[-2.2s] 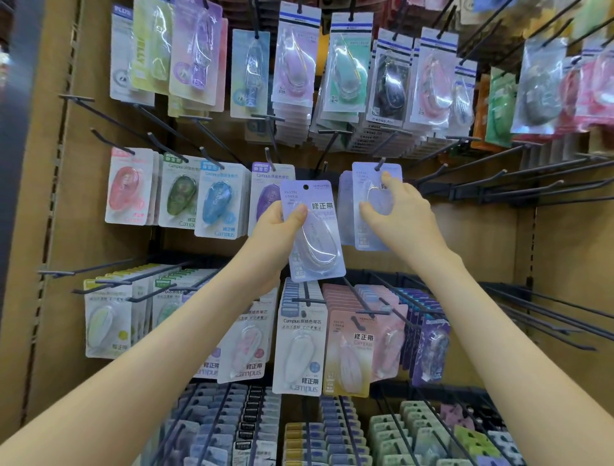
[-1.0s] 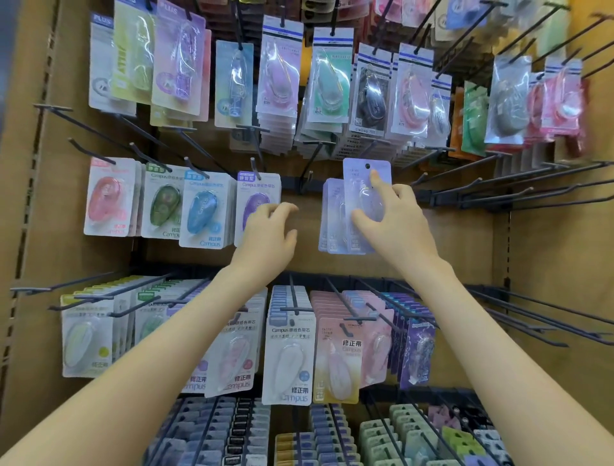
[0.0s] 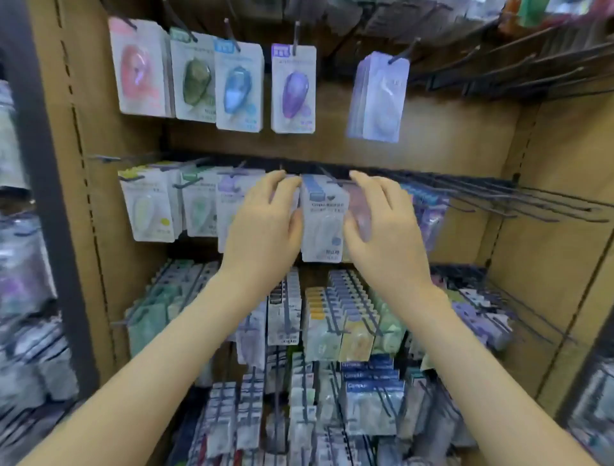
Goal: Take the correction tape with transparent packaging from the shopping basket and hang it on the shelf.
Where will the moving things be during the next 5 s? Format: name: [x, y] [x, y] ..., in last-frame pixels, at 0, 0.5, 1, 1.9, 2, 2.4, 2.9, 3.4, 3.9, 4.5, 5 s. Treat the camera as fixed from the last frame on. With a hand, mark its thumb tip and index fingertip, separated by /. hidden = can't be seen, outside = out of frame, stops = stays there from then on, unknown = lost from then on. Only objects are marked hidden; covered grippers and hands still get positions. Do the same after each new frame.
blue correction tape pack: hidden hidden hidden outside outside outside [289, 251] [289, 107] [321, 115] [266, 116] [188, 40]
lavender correction tape pack: hidden hidden outside outside outside outside [348, 247] [411, 87] [397, 94] [393, 102] [393, 102]
left hand: [294, 209]/[293, 181] outside outside outside outside outside [306, 264]/[292, 238] [294, 107]/[261, 82] [319, 93]/[296, 73] [267, 83]/[255, 77] [176, 92]/[182, 85]
right hand: [350, 211]/[355, 172] outside outside outside outside outside [325, 270]/[358, 180] [397, 90]/[423, 32] [391, 96]/[404, 58] [251, 132]/[247, 57] [168, 28]/outside

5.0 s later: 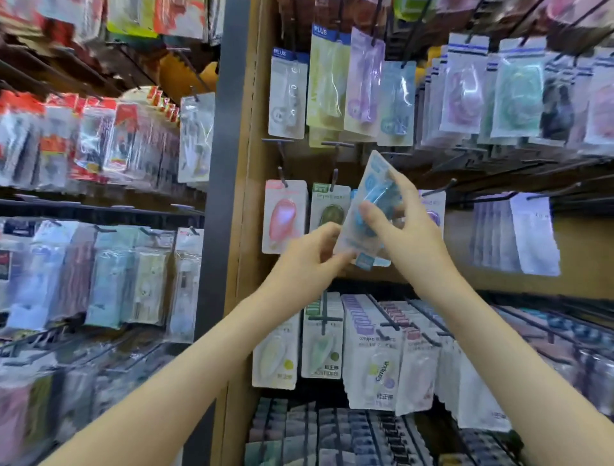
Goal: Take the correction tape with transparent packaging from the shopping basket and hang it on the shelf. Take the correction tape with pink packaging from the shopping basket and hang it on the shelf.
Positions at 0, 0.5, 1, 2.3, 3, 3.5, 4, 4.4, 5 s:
blue correction tape pack: [372, 207] [374, 231] [390, 215] [402, 213] [388, 218] [373, 224] [385, 227] stops
left hand: [354, 249]/[355, 242] [328, 218]/[323, 210] [238, 240]/[253, 195] [309, 244]/[311, 206] [317, 256]/[317, 210] [323, 260]/[318, 207] [404, 389]/[389, 350] outside unknown
right hand: [361, 201]/[384, 160] [369, 257]/[364, 198] [359, 205]/[402, 166] [375, 209]/[412, 177] [360, 218]/[397, 178] [344, 236]/[382, 188] [420, 342]/[437, 300] outside unknown

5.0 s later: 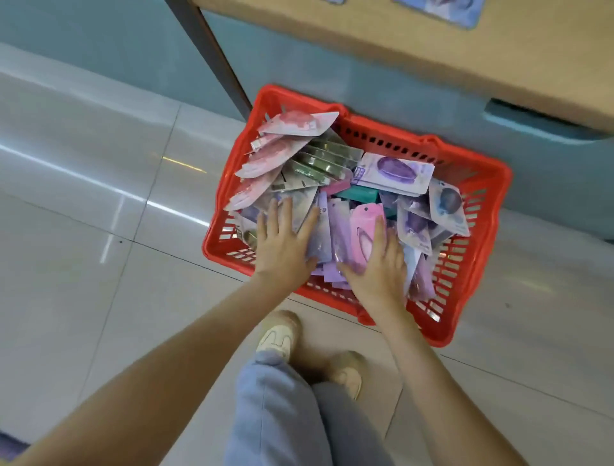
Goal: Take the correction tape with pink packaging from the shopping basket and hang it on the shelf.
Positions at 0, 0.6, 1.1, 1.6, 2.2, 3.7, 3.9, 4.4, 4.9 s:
transparent correction tape pack: [299, 208] [299, 208] [290, 218] [352, 236] hidden hidden hidden hidden hidden
left hand: [319, 258]/[313, 207] [310, 272]/[310, 229] [284, 268]/[279, 229] [349, 253]/[316, 220] unknown
right hand: [335, 259]/[381, 216] [326, 255]/[328, 210] [294, 243]/[324, 200] [361, 267]/[388, 223] unknown

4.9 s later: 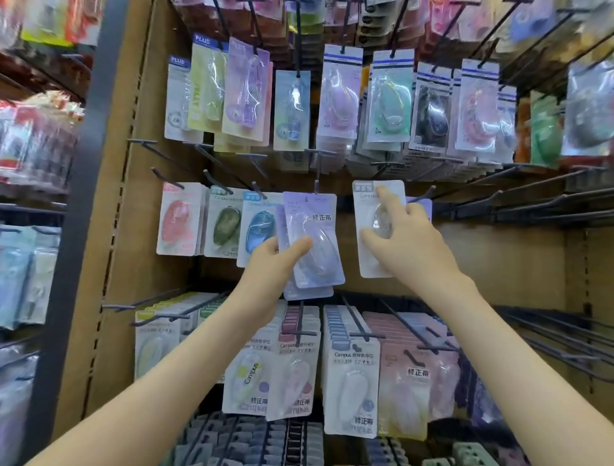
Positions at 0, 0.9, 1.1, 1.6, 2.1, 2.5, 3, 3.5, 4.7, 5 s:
transparent correction tape pack: [380, 228] [379, 239] [372, 240] [377, 233] [371, 239] [351, 236] [358, 233] [368, 228] stops
lavender correction tape pack: [314, 240] [310, 240] [315, 240] [293, 239] [286, 245] [294, 247] [347, 242] [442, 224] [403, 236] [403, 236]
lavender correction tape pack: [292, 267] [293, 271] [299, 273] [276, 273] [267, 279] [272, 281] [327, 274] [394, 258] [444, 220] [442, 229]
left hand: [309, 237]/[315, 239] [299, 233]/[306, 236] [306, 234]/[312, 235] [286, 235]/[291, 234] [277, 241]/[281, 239] [285, 246]/[289, 241] [343, 239]/[354, 239] [375, 237]/[395, 245] [379, 221]/[376, 191] [379, 235]/[380, 207]
right hand: [367, 222]/[378, 178] [361, 236]/[380, 190] [356, 242]/[369, 192] [364, 230]/[379, 184] [353, 235]/[378, 198] [339, 241]/[362, 205] [335, 241]/[341, 202] [431, 231]/[442, 184] [428, 231]/[441, 183] [431, 237]/[434, 190]

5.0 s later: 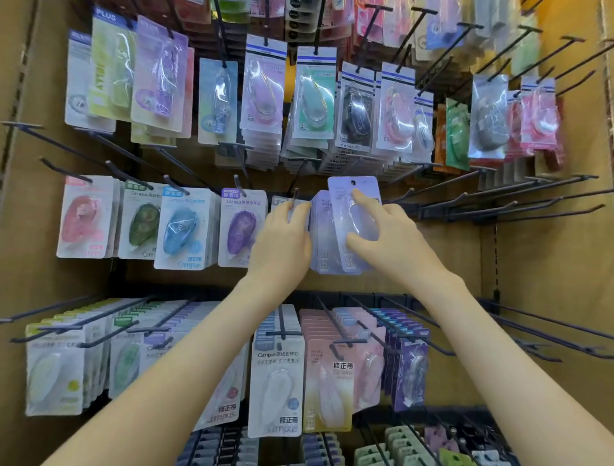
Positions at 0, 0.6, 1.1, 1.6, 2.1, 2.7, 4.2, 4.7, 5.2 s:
lavender correction tape pack: [356, 224] [343, 232] stops
pink correction tape pack: hidden hidden hidden outside outside outside outside [2, 259] [13, 215]
left hand: [303, 231]/[304, 203] [266, 332]/[265, 293] unknown
right hand: [349, 231]/[353, 186] [301, 315]/[315, 253] outside unknown

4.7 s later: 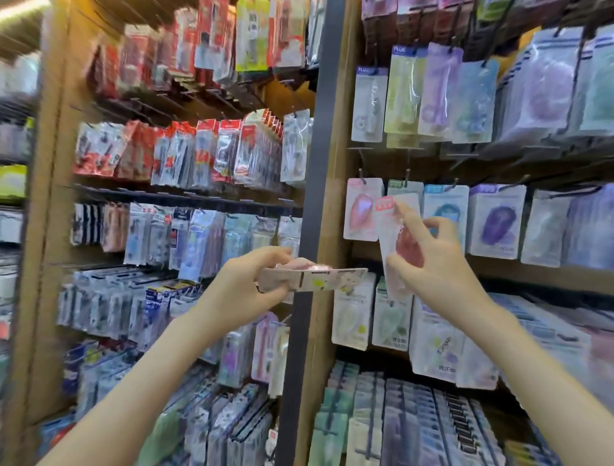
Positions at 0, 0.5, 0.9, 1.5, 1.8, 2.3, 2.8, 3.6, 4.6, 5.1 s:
pink correction tape pack: [403, 245] [356, 212] [359, 201] [357, 206] [348, 210] [351, 200] [351, 200] [351, 200] hidden hidden
pink correction tape pack: [305, 269] [256, 198] [265, 192] [263, 199] [276, 226] [341, 251] [366, 233] [386, 216] [363, 208] [350, 196]
pink correction tape pack: [321, 280] [275, 212] [286, 204] [286, 214] [292, 248] [354, 284] [384, 263] [318, 196] [276, 209] [322, 216]
left hand: [288, 285]/[295, 264] [245, 219]/[245, 204] [259, 213]/[257, 201] [260, 222]/[254, 211] [254, 243]/[260, 236] [316, 263]/[324, 261] [351, 292]/[347, 266] [336, 214]/[322, 191] [287, 217]/[279, 202] [331, 230]/[324, 205]
right hand: [389, 248]/[395, 195] [346, 208]/[358, 173] [348, 202]/[365, 168] [348, 210]/[358, 182] [344, 196]/[351, 170] [353, 252]/[360, 211] [369, 248]/[372, 230] [385, 214]/[387, 200] [363, 196]/[373, 185] [318, 217]/[326, 190]

